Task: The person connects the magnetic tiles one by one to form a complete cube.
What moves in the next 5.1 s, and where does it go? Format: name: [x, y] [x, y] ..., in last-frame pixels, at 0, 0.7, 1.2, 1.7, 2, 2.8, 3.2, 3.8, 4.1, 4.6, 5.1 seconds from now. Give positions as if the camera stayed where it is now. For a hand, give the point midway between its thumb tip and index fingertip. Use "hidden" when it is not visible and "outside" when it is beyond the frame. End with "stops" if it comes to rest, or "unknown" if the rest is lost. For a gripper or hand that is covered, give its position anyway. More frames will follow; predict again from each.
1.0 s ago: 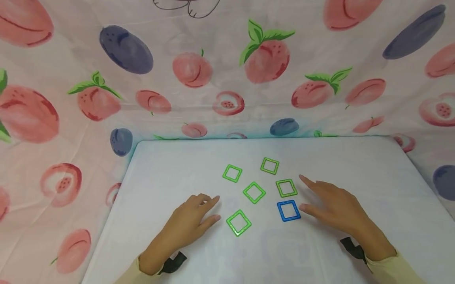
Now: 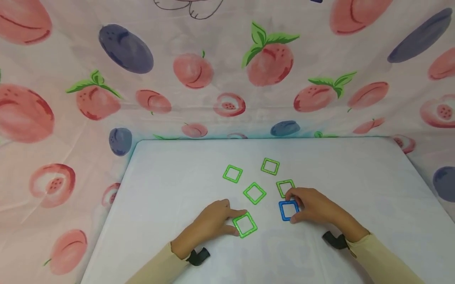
green square magnetic tile: [245, 225] [257, 224] [256, 224] [257, 223] [258, 223] [263, 221] [262, 222] stops
blue square magnetic tile: [289, 210] [288, 214] [278, 215] [269, 215] [265, 215] [264, 209] [261, 208] [260, 210] stops
green and red square magnetic tile: [286, 188] [286, 188] [286, 188] [286, 188] [286, 188] [286, 188] [286, 188] [286, 188] [287, 189] [290, 195] [282, 200]
left hand: [244, 222] [253, 219] [253, 220] [253, 220] [253, 219] [253, 218] [257, 208] [254, 214] stops
right hand: [289, 211] [290, 212] [282, 217] [273, 219] [268, 218] [270, 213] [268, 208] [272, 200] [289, 197] [292, 204] [286, 207]

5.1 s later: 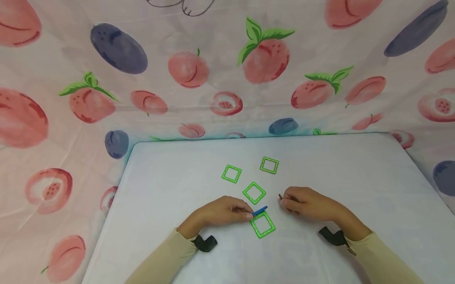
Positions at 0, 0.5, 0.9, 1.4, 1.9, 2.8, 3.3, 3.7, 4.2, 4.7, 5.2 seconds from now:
green square magnetic tile: [262, 225] [262, 225] [263, 224] [262, 224] [262, 224] [257, 218] [257, 218] [259, 213] [259, 209] stops
blue square magnetic tile: [259, 211] [259, 211] [259, 209] [259, 210] [258, 210] [248, 216] [247, 217] [250, 215] [251, 211] stops
green and red square magnetic tile: [282, 199] [279, 208] [276, 209] [271, 214] [270, 214] [257, 205] [256, 205] [255, 200] [254, 196] stops
green square magnetic tile: [255, 192] [255, 192] [255, 192] [255, 192] [255, 192] [255, 192] [259, 193] [269, 192] [269, 196] [265, 198] [265, 197]
left hand: [253, 217] [253, 216] [253, 216] [254, 216] [253, 217] [252, 205] [252, 206] [250, 203] stops
right hand: [286, 206] [284, 210] [280, 212] [274, 213] [273, 214] [261, 201] [266, 200] [273, 202] [274, 200] [271, 198] [273, 170]

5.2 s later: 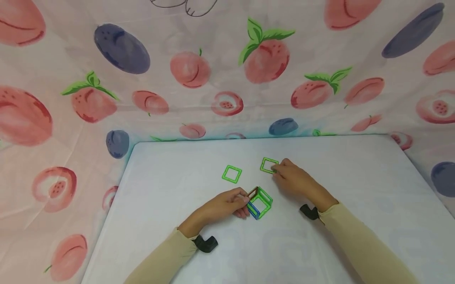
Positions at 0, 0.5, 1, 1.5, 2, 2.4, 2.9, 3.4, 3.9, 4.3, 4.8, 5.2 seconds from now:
green square magnetic tile: [259, 207] [255, 197] stops
green square magnetic tile: [265, 196] [255, 186] stops
green and red square magnetic tile: [269, 166] [275, 186] [266, 193] stops
green square magnetic tile: [232, 174] [232, 174] [232, 174] [232, 174] [232, 174] [232, 174] [232, 174] [232, 174] [232, 174] [240, 175] [264, 167] [253, 190]
right hand: [273, 170] [278, 193] [267, 196] [261, 183] [260, 182] [260, 183] [260, 184] [260, 184] [250, 170] [247, 177] [268, 177] [260, 200]

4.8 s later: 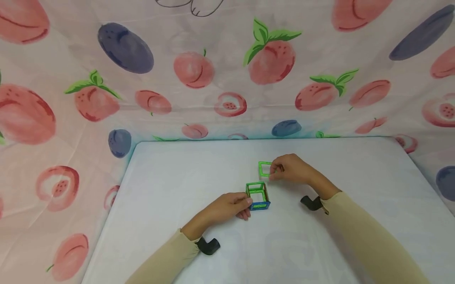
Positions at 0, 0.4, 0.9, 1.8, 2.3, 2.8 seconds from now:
green square magnetic tile: [267, 169] [256, 193] stops
right hand: [270, 179] [262, 202] [264, 187] [265, 184] [255, 187] [263, 193]

